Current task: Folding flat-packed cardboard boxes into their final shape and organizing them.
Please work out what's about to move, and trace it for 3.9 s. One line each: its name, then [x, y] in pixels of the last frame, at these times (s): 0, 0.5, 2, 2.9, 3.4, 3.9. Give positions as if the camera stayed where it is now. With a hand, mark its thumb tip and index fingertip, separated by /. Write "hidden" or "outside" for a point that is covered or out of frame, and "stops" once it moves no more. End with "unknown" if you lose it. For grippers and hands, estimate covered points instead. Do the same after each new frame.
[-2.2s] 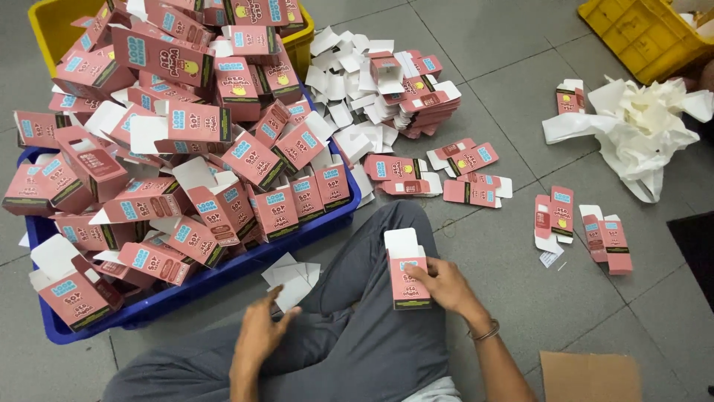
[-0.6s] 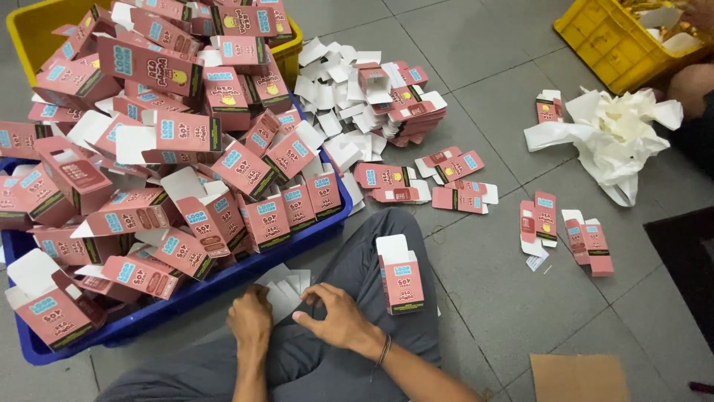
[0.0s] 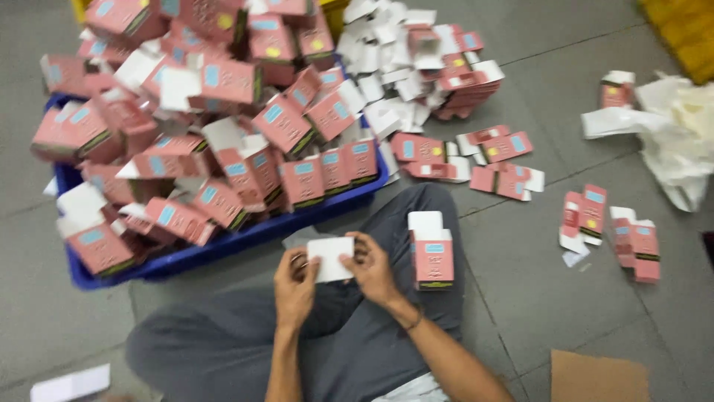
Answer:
white cardboard insert: [330, 259] [335, 259] [340, 281] [344, 278] [348, 266] [337, 261]
left hand: [318, 262]/[309, 253] [326, 267]/[318, 250] [328, 276]/[329, 263] [331, 277]/[338, 270] [352, 302]/[336, 259] [341, 282]/[335, 265]
right hand: [341, 260]/[350, 235] [348, 265]/[355, 243] [351, 273]/[344, 260] [349, 269]/[344, 259] [359, 249]/[356, 239] [344, 282]/[349, 267]

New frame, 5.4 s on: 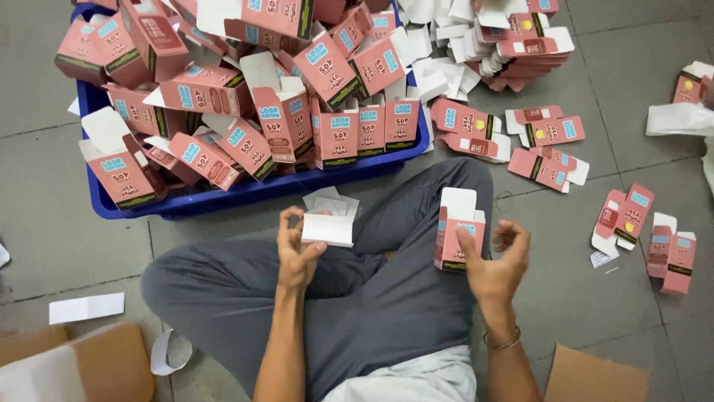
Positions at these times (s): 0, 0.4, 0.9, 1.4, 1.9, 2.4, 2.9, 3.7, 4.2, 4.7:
assembled pink carton: [460, 236] [418, 249] [378, 234] [375, 231] [380, 229] [384, 218] [376, 213] hidden hidden hidden
white cardboard insert: [328, 229] [346, 225] [355, 208] [369, 219] [378, 227] [382, 216] hidden hidden hidden hidden
left hand: [326, 243]/[300, 210] [344, 239]/[327, 198] [365, 232]/[342, 187] [384, 243]/[363, 199] [403, 260]/[390, 214] [392, 259]/[365, 209] [363, 244]/[346, 197] [377, 142]/[370, 123] [388, 247]/[386, 237] [386, 260]/[384, 249]
right hand: [454, 231]/[496, 226] [400, 259]/[434, 227] [352, 259]/[389, 203] [353, 249]/[393, 201] [352, 252]/[403, 197] [362, 247]/[410, 190] [420, 232]/[419, 177] [453, 214]/[443, 224] [479, 205]/[478, 205] [460, 160]/[470, 101]

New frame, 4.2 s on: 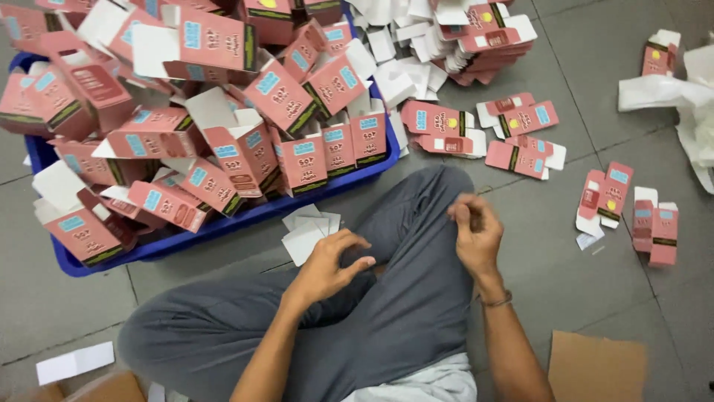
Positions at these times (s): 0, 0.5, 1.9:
flat pink carton: [523, 156] [523, 156] [501, 200]
right hand: [461, 204]/[460, 204] [440, 153]/[443, 92] [480, 215]/[496, 186]

